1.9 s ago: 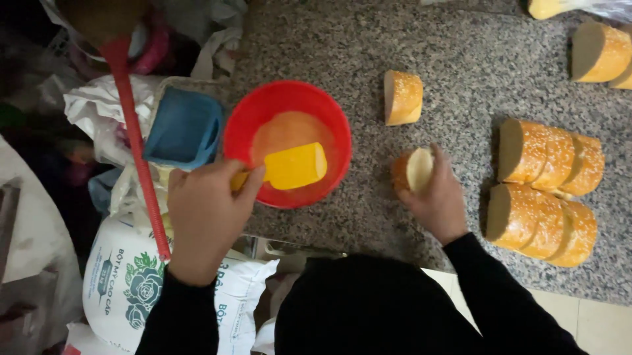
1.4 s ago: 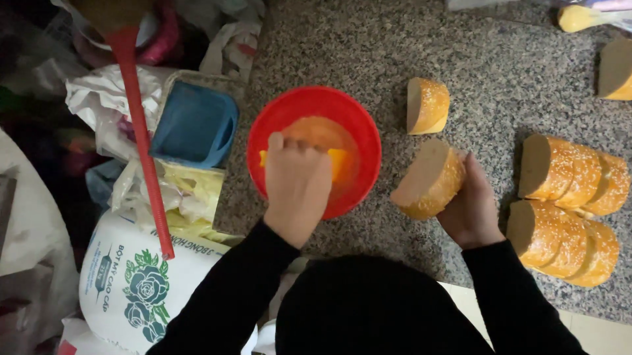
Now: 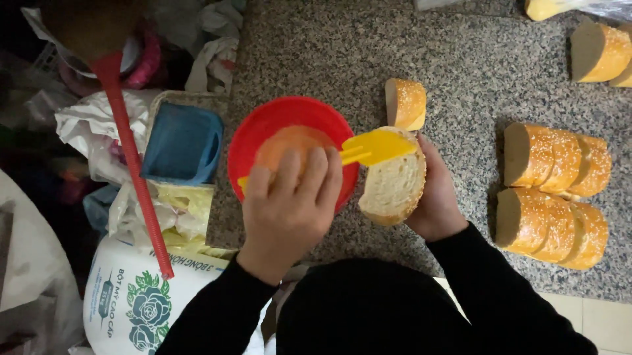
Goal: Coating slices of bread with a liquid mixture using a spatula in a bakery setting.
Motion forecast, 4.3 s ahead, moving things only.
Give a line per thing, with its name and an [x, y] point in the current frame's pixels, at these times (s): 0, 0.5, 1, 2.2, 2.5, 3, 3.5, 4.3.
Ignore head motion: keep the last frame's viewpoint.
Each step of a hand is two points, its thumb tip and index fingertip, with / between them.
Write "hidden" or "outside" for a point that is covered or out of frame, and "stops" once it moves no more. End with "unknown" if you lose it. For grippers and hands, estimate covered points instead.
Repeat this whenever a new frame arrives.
yellow spatula: [354, 152] [348, 177] [327, 141] [311, 181] [329, 147] [284, 168] [312, 168] [309, 170]
sesame bread slice: [394, 179] [399, 192] [406, 191] [414, 193] [405, 197] [407, 182] stops
left hand: [336, 160]/[328, 157] [328, 177]/[309, 175] [307, 140]/[295, 137] [293, 178]/[280, 182] [309, 148]/[301, 140] [267, 162]/[246, 185] [290, 167]/[287, 184] [285, 168]/[289, 187]
right hand: [420, 137]/[386, 137] [417, 144]/[378, 150] [426, 145]/[386, 148] [432, 146]/[395, 152] [420, 149]/[384, 166] [429, 145]/[398, 148] [422, 151]/[388, 150] [426, 153]/[384, 152]

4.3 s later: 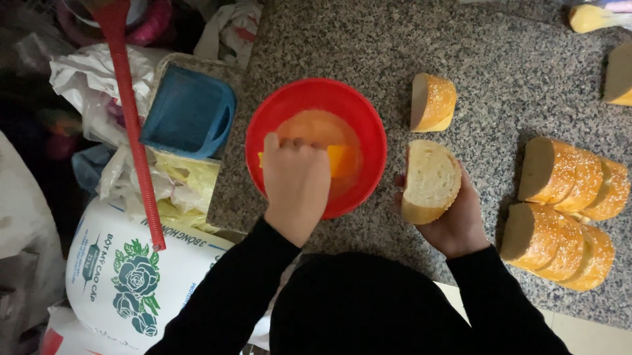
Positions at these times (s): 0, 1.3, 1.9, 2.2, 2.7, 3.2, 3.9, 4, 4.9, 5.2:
yellow spatula: [334, 160] [382, 202] [464, 239] [495, 247] [475, 249] [583, 271] [573, 257] [568, 254] [535, 197] [515, 173]
sesame bread slice: [431, 181] [457, 167] [447, 219] [458, 233] [533, 239] [603, 246] outside outside outside outside
left hand: [308, 154]/[311, 176] [349, 208]/[354, 195] [459, 233]/[426, 207] [488, 238]/[450, 215] [469, 240]/[431, 259] [581, 268]/[537, 262] [574, 258]/[540, 255] [569, 254]/[536, 257] [535, 215]/[507, 199] [512, 192]/[487, 172]
right hand: [455, 157]/[410, 150] [490, 139]/[448, 132] [449, 171]/[412, 185] [457, 180]/[432, 182] [556, 195]/[505, 197] [631, 209]/[576, 197] outside outside outside outside

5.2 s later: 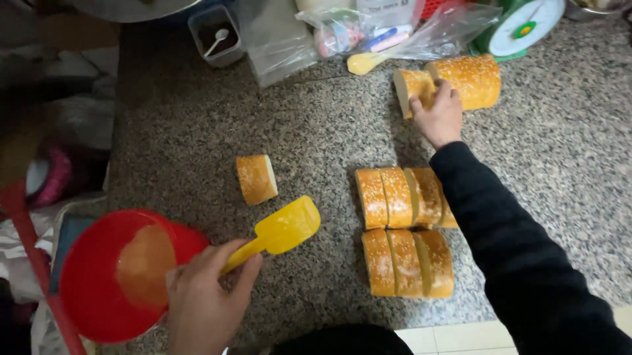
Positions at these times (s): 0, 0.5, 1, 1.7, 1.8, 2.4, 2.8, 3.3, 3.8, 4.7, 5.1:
yellow spatula: [268, 237] [251, 233] [169, 254] [214, 221] [233, 207] [247, 196] [213, 213] [28, 320] [53, 290] [122, 275] [134, 276]
sesame bread slice: [415, 92] [397, 87] [291, 154] [291, 165] stops
sesame bread slice: [445, 73] [445, 73] [445, 73] [441, 85] [446, 83] [418, 85] [382, 86] [271, 194] [231, 229] [246, 255] [255, 250]
left hand: [257, 259]/[247, 244] [244, 252]/[234, 242] [162, 285]/[150, 267] [207, 250]/[193, 231] [225, 235]/[212, 217] [241, 219]/[228, 207] [208, 242]/[194, 225] outside/[25, 354] [39, 314]/[64, 313] [105, 275]/[101, 300] [119, 283]/[124, 287]
right hand: [413, 98]/[437, 82] [384, 93]/[414, 72] [279, 170]/[300, 140] [419, 105]/[444, 92] [441, 98]/[469, 85] [394, 95]/[436, 69] [368, 82]/[401, 54] [256, 170]/[237, 174] [192, 205]/[183, 216] [210, 232]/[209, 235] [228, 233]/[220, 231]

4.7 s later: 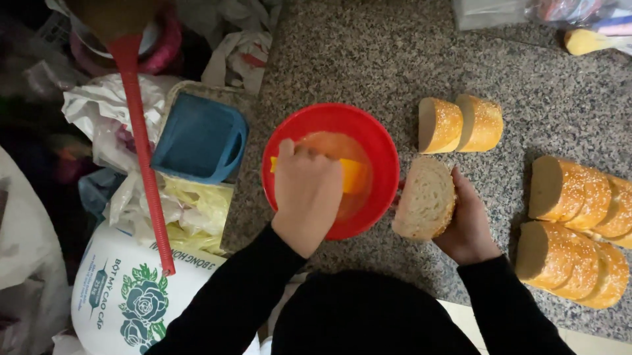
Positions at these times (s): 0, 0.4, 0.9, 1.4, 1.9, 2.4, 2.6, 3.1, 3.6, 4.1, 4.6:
yellow spatula: [346, 176] [347, 181] [353, 167] [407, 186] [360, 168] [393, 182] [338, 160] [355, 177] [343, 180] [347, 182] [414, 176]
sesame bread slice: [426, 198] [432, 198] [442, 192] [462, 194] [463, 203] [461, 208] [459, 204] [450, 200] [443, 202] [447, 202] [458, 182]
left hand: [322, 168]/[320, 193] [331, 182]/[328, 188] [334, 172]/[321, 165] [381, 204]/[384, 181] [345, 163]/[329, 174] [370, 173]/[356, 166] [322, 158]/[309, 174] [331, 182]/[334, 195] [331, 178]/[322, 185] [332, 178]/[323, 191] [395, 166]/[386, 172]
right hand: [457, 164]/[412, 165] [463, 171]/[423, 166] [481, 153]/[441, 146] [480, 156]/[432, 147] [491, 161]/[453, 153] [488, 162]/[443, 158] [489, 162]/[449, 155] [482, 172]/[433, 167] [482, 177]/[436, 170] [483, 177]/[442, 171] [491, 155]/[458, 145]

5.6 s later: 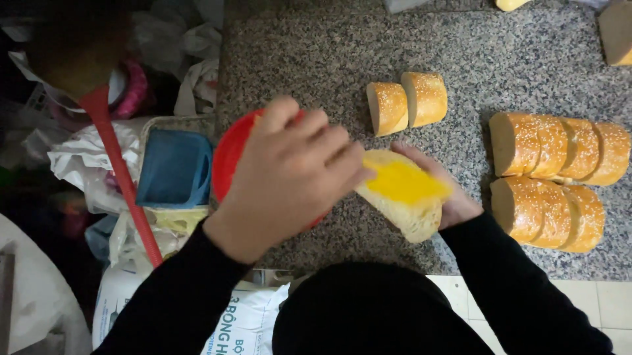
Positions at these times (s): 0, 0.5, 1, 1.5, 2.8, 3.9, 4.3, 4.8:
yellow spatula: [380, 177] [367, 154] [316, 162] [360, 173] [267, 176] [295, 179] [278, 175] [320, 147]
sesame bread slice: [403, 195] [403, 180] [412, 177] [405, 200] [387, 175] [391, 183] [389, 173] [374, 175]
left hand: [377, 165]/[354, 147] [334, 157]/[339, 151] [286, 160]/[272, 161] [345, 169]/[326, 178] [248, 179]/[242, 191] [279, 184]/[279, 188] [255, 169]/[253, 175] [294, 159]/[296, 153]
right hand: [395, 147]/[374, 159] [409, 142]/[366, 151] [419, 133]/[376, 143] [409, 152]/[383, 152] [382, 205]/[410, 155] [412, 150]/[386, 152] [410, 136]/[379, 138] [392, 131]/[361, 134]

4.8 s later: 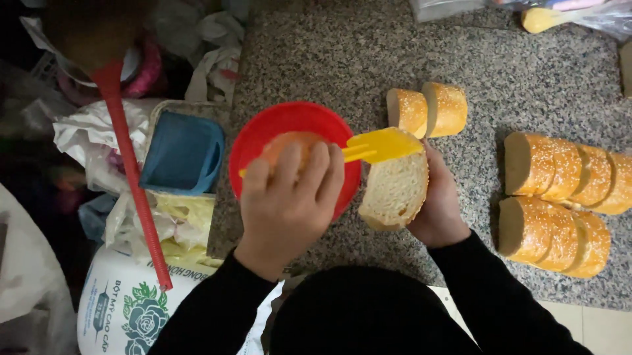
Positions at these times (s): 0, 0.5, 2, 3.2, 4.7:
yellow spatula: [357, 150] [342, 171] [318, 171] [350, 192] [360, 214]
sesame bread slice: [396, 182] [403, 193] [407, 189] [412, 159] [437, 193]
left hand: [330, 159]/[332, 153] [318, 169]/[308, 172] [288, 179]/[298, 197] [332, 211]/[325, 196] [347, 205]/[320, 225]
right hand: [419, 141]/[387, 140] [429, 148]/[393, 142] [426, 161]/[396, 157] [443, 133]/[411, 127] [452, 155]/[415, 157]

